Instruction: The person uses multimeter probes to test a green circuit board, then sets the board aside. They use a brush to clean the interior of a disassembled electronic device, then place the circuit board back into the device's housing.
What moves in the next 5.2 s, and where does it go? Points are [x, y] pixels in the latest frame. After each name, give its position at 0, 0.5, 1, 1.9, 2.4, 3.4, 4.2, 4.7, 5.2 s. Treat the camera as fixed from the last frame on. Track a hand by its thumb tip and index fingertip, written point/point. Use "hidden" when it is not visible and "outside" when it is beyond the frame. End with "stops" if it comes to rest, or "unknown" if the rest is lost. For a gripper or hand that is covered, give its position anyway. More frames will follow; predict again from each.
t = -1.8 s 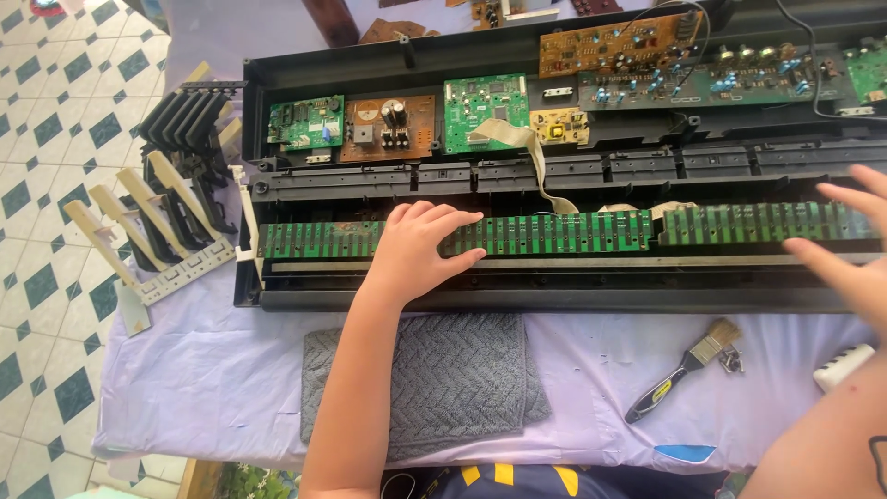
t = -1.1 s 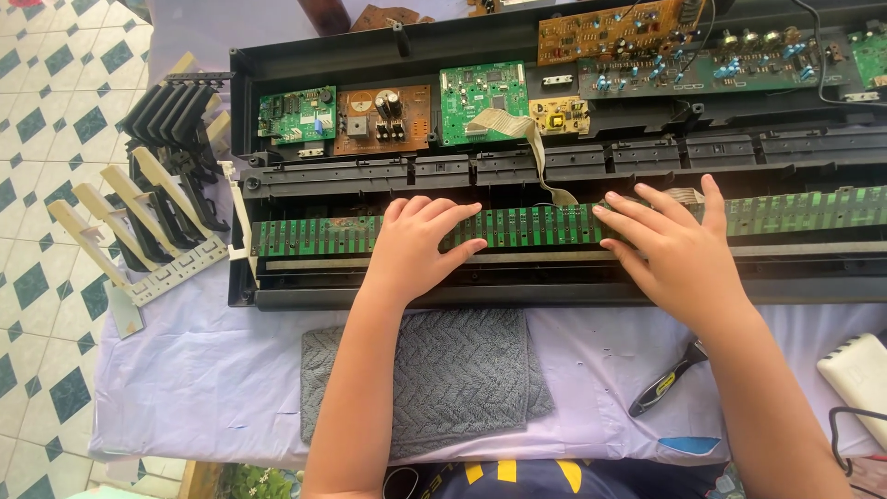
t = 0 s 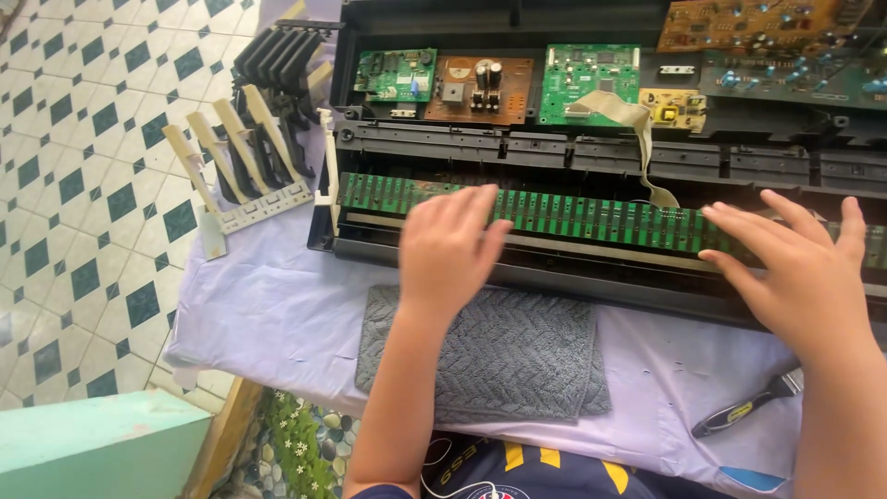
long green key-contact circuit board: [721, 234] [718, 234] [718, 232] [731, 233] stops
left hand: [499, 219]/[488, 190] [396, 230]/[400, 205] [529, 229]/[525, 187] [557, 247]/[564, 213] [556, 247]/[565, 212] [556, 248]/[567, 213] [559, 250]/[569, 215] [577, 261]/[585, 226] [572, 259]/[584, 228]
right hand: [714, 256]/[711, 214] [706, 261]/[707, 217] [702, 249]/[708, 213] [768, 239]/[753, 222] [823, 268]/[852, 220] [829, 271]/[832, 230] [823, 268]/[832, 228] [765, 262]/[777, 220] [759, 264]/[773, 222]

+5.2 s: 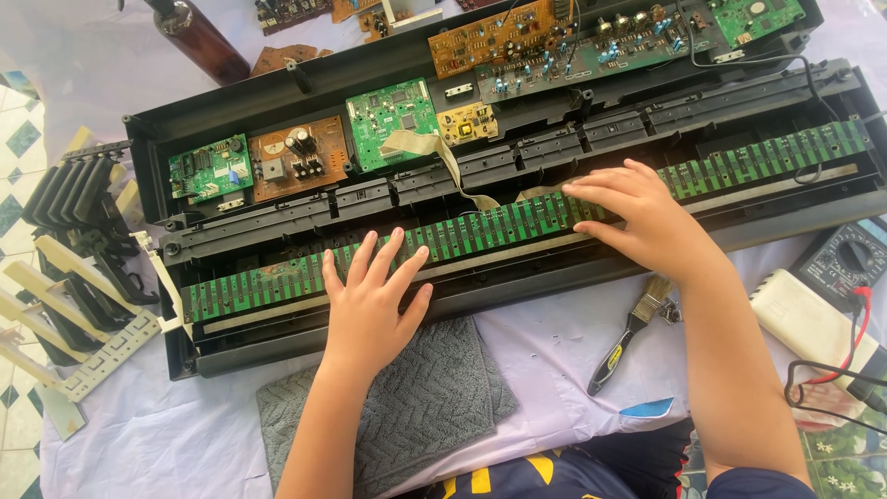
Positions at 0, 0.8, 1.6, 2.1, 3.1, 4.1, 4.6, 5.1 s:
black power cable: [782, 57] [782, 57] [782, 57] [782, 57] [792, 50] [797, 64] [798, 69] [812, 60]
left hand: [426, 286]/[426, 255] [529, 232]/[554, 207] [533, 238]/[566, 212] [531, 241]/[565, 218] stops
right hand: [575, 229]/[568, 193] [574, 226]/[569, 187] [574, 224]/[567, 196] [648, 167]/[658, 131] [868, 174]/[864, 133] unknown

